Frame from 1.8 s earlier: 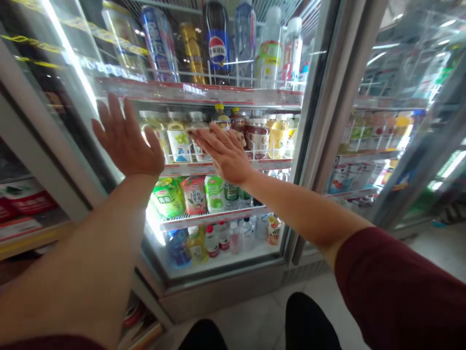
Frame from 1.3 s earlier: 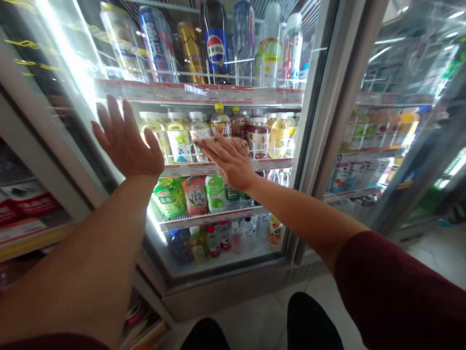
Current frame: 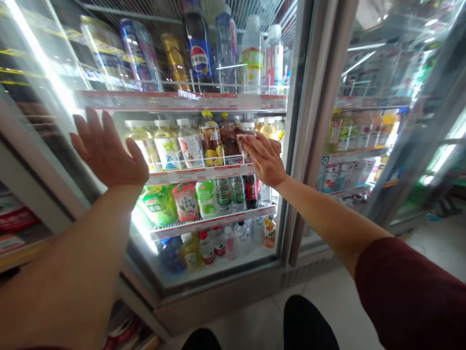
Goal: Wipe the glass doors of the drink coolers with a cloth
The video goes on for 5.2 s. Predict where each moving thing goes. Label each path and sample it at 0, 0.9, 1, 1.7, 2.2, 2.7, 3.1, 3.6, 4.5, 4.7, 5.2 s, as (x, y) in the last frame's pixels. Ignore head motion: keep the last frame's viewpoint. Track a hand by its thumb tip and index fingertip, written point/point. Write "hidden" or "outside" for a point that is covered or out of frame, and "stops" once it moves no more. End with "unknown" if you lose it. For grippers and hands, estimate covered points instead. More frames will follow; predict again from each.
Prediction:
small patterned beige cloth: (257, 145) (262, 81) (253, 97) (198, 128) (136, 114) (138, 136) (141, 149) (121, 147) (154, 149) (140, 110) (153, 104)
left hand: (137, 144)/(104, 113) (138, 145)/(105, 114) (139, 144)/(106, 114) (138, 144)/(107, 114) (161, 157)/(139, 126) (162, 152)/(151, 145) (157, 147)/(144, 141) (149, 156)/(136, 132) (171, 154)/(172, 134) (168, 130)/(170, 110) (179, 126)/(184, 107)
right hand: (254, 161)/(242, 147) (257, 102)/(249, 83) (249, 111)/(239, 92) (199, 145)/(165, 129) (142, 142)/(108, 108) (248, 136)/(242, 113) (251, 139)/(243, 116) stops

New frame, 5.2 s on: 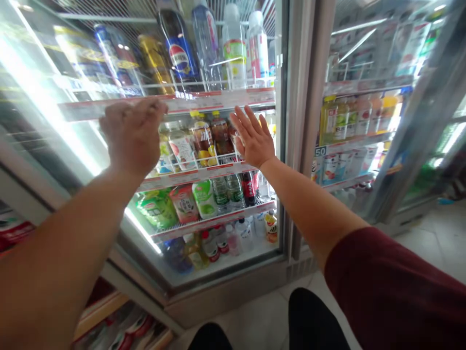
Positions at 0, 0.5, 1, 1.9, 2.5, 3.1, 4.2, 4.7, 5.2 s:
small patterned beige cloth: (133, 112) (154, 107) (167, 103) (136, 113) (134, 155) (125, 195) (116, 156) (134, 152) (138, 143)
left hand: (163, 131)/(166, 111) (182, 131)/(187, 115) (193, 124)/(197, 108) (167, 136)/(173, 118) (156, 164)/(165, 148) (138, 192)/(148, 177) (139, 169)/(142, 150) (158, 166)/(165, 150) (161, 158)/(169, 139)

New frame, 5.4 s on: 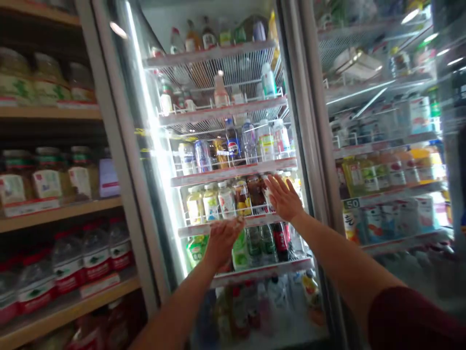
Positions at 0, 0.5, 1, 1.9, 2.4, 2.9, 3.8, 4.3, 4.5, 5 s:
small patterned beige cloth: (226, 227) (227, 218) (232, 226) (241, 245) (259, 255) (248, 248) (252, 276) (233, 275) (216, 263) (193, 269)
left hand: (227, 226)/(242, 215) (224, 221)/(241, 211) (229, 227)/(246, 219) (244, 249)/(256, 237) (264, 264)/(277, 251) (256, 254)/(266, 240) (259, 279)/(271, 273) (237, 279)/(248, 269) (225, 273)/(233, 261) (208, 276)/(207, 264)
right hand: (270, 193)/(263, 179) (267, 197)/(262, 180) (266, 197)/(261, 179) (274, 205)/(271, 188) (275, 204)/(270, 188) (290, 239)/(284, 224) stops

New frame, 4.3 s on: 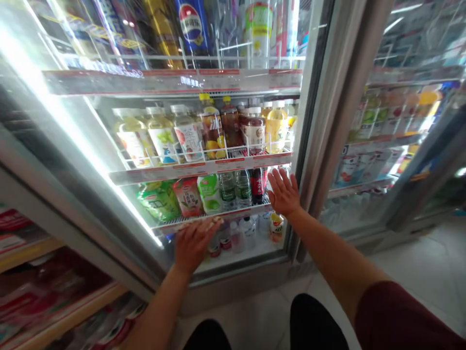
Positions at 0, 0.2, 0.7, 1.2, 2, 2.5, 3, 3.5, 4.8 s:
small patterned beige cloth: (198, 226) (175, 215) (144, 223) (140, 242) (154, 229) (170, 223) (187, 194) (214, 195) (239, 201)
left hand: (204, 228)/(217, 219) (189, 223)/(198, 211) (167, 227)/(165, 215) (156, 242)/(142, 227) (165, 235)/(154, 222) (181, 229)/(174, 214) (200, 206)/(188, 190) (224, 204)/(225, 190) (242, 210)/(256, 198)

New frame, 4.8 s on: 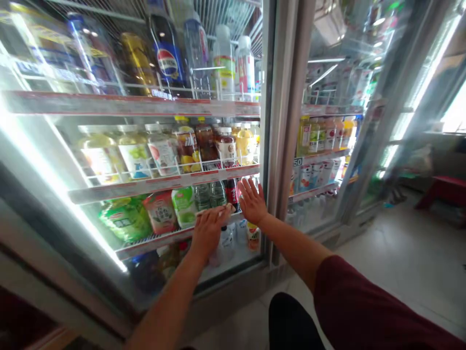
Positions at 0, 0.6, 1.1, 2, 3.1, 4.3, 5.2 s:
small patterned beige cloth: (215, 212) (224, 222) (224, 183) (188, 137) (100, 125) (182, 110) (220, 113)
left hand: (218, 220)/(231, 208) (177, 212)/(186, 196) (122, 199)/(108, 179) (122, 198)/(111, 179) (123, 200)/(110, 177) (123, 199)/(108, 177) (122, 200)/(103, 177)
right hand: (242, 199)/(237, 185) (230, 223)/(219, 223) (232, 183)/(216, 176) (194, 140)/(168, 122) (111, 132)/(63, 111) (190, 125)/(166, 103) (227, 132)/(214, 112)

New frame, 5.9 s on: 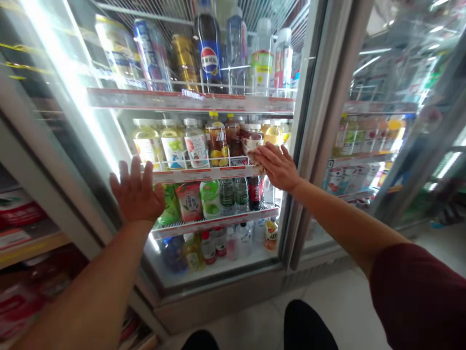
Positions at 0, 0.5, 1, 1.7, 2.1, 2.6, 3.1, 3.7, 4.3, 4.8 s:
small patterned beige cloth: (261, 158) (253, 155) (236, 151) (210, 188) (201, 190) (207, 204) (232, 197) (265, 170) (257, 152) (221, 160)
right hand: (265, 165)/(249, 152) (257, 165)/(241, 154) (240, 164)/(225, 147) (213, 189)/(192, 185) (202, 198)/(185, 194) (201, 211)/(184, 212) (231, 206)/(212, 206) (268, 180)/(255, 169) (262, 159)/(257, 141) (224, 164)/(205, 148)

